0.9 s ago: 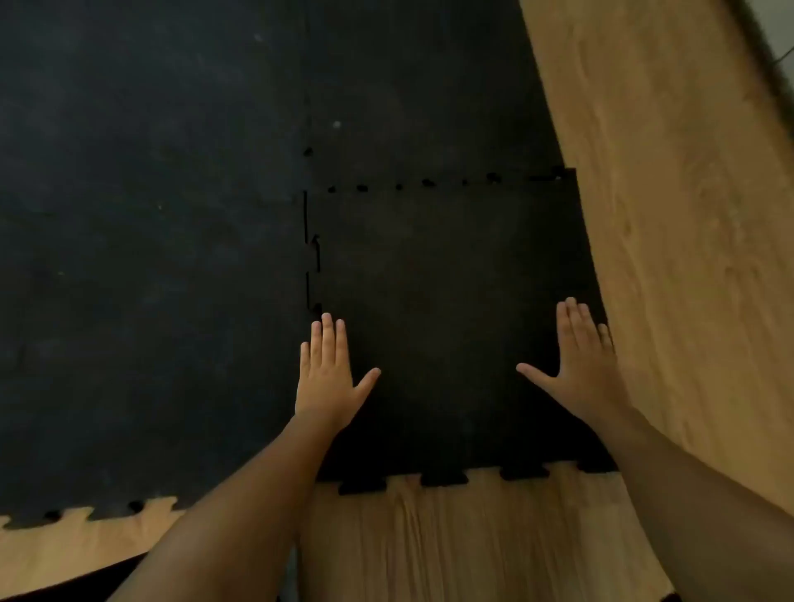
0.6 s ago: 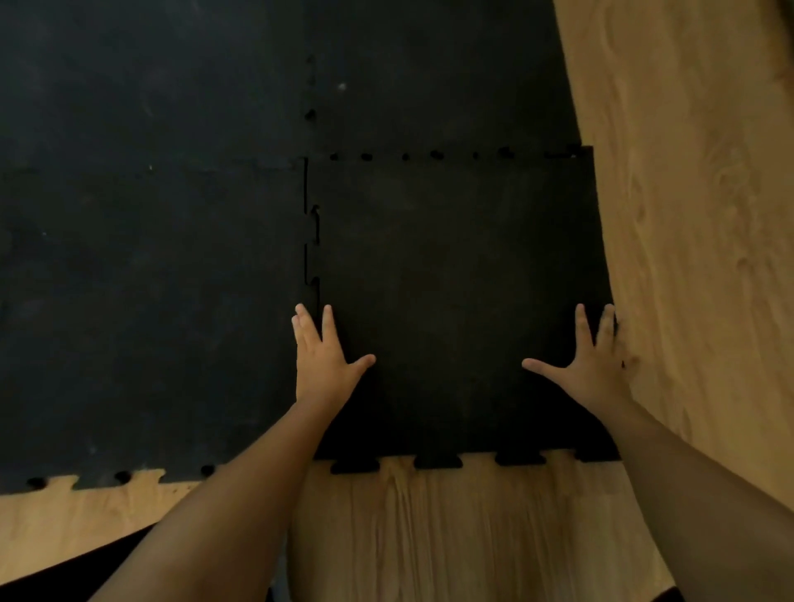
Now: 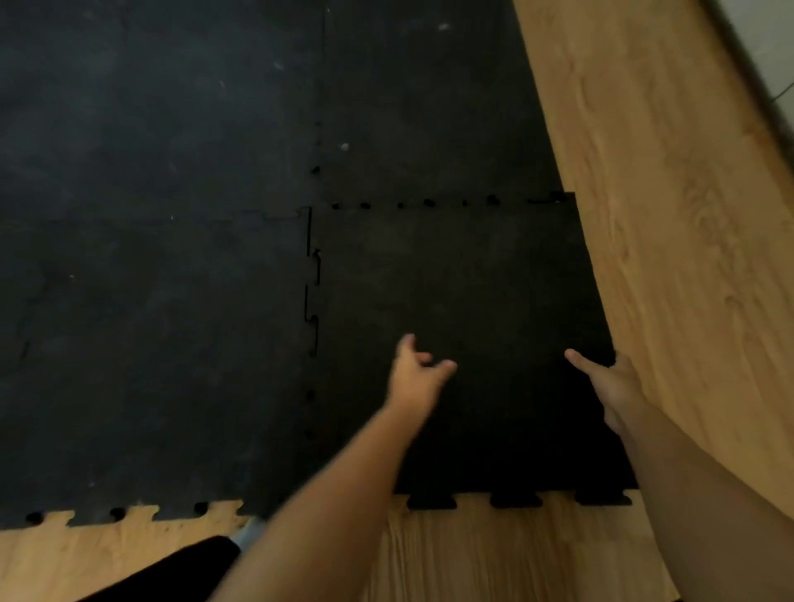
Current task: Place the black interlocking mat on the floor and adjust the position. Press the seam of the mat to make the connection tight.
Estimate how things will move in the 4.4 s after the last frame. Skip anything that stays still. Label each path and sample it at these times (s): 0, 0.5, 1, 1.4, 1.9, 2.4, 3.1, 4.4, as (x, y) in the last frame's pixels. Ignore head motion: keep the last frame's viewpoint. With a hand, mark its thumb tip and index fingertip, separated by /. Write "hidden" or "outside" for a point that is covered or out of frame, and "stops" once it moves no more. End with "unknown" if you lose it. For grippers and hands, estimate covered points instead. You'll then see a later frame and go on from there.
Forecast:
black interlocking mat tile: (455, 341) (458, 339) (491, 297) (481, 290) (458, 345) (450, 349) (445, 343) (465, 345)
left hand: (446, 364)/(411, 338) (375, 407)/(335, 357) (302, 339)/(293, 345) (279, 320)/(291, 353) (334, 337)/(315, 339) (333, 354)/(312, 354) (383, 487)/(398, 414) (405, 497)/(360, 410)
right hand: (565, 351)/(621, 345) (588, 329)/(632, 332) (690, 341)/(735, 342) (685, 296)/(696, 282) (581, 342)/(619, 348) (572, 352)/(609, 355) (506, 342)/(545, 281) (561, 244)/(594, 269)

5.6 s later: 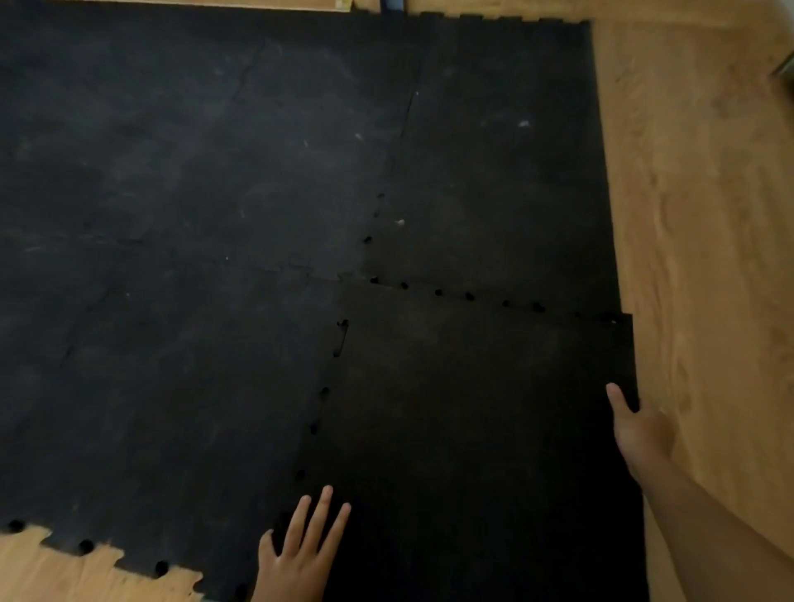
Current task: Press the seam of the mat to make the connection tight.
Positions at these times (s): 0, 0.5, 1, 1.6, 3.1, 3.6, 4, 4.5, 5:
black interlocking mat tile: (478, 453) (472, 449) (474, 442) (465, 437) stops
left hand: outside/(345, 500) (349, 571)/(297, 486) (354, 559)/(318, 506) (359, 562)/(309, 485) (346, 549)/(315, 490) (364, 501)/(323, 474) (392, 374)/(371, 336) (395, 381)/(367, 338) (396, 380)/(367, 337)
right hand: (615, 382)/(649, 398) (322, 415)/(341, 359) (302, 438)/(321, 388) (321, 339)/(358, 292) (437, 308)/(475, 273) (451, 321)/(488, 286) (504, 327)/(545, 290) (538, 324)/(585, 298) (540, 362)/(601, 333)

